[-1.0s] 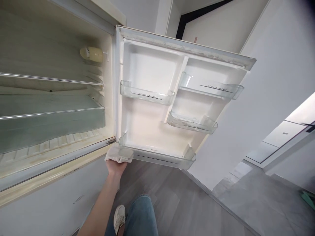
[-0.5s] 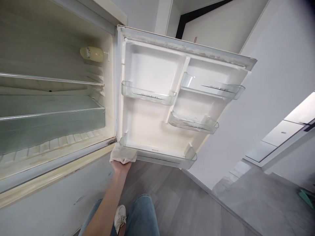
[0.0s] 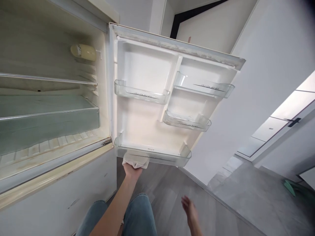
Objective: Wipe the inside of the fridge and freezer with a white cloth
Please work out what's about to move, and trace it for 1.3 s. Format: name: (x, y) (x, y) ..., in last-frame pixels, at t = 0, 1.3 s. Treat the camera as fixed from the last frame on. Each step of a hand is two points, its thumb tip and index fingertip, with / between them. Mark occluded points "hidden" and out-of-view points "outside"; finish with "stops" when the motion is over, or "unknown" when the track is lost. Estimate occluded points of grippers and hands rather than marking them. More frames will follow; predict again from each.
white cloth: (136, 160) (183, 190)
right hand: (189, 192)/(185, 194) (192, 192)/(185, 187)

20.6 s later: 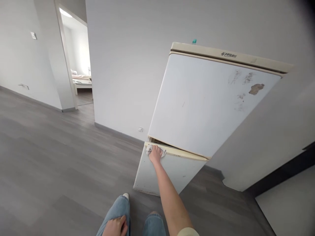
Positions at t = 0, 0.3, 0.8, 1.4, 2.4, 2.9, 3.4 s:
white cloth: (156, 151) (157, 157) (160, 173) (178, 204) outside outside outside
white and cream freezer door: (169, 172) (170, 177) (171, 186) (173, 206) (204, 234) outside outside
left hand: (126, 222)/(126, 229) (123, 224)/(122, 231) (117, 232)/outside (107, 235)/outside (109, 232)/outside stops
right hand: (154, 151)/(152, 147) (154, 158)/(152, 153) (158, 175)/(155, 167) (173, 207)/(170, 200) outside outside outside

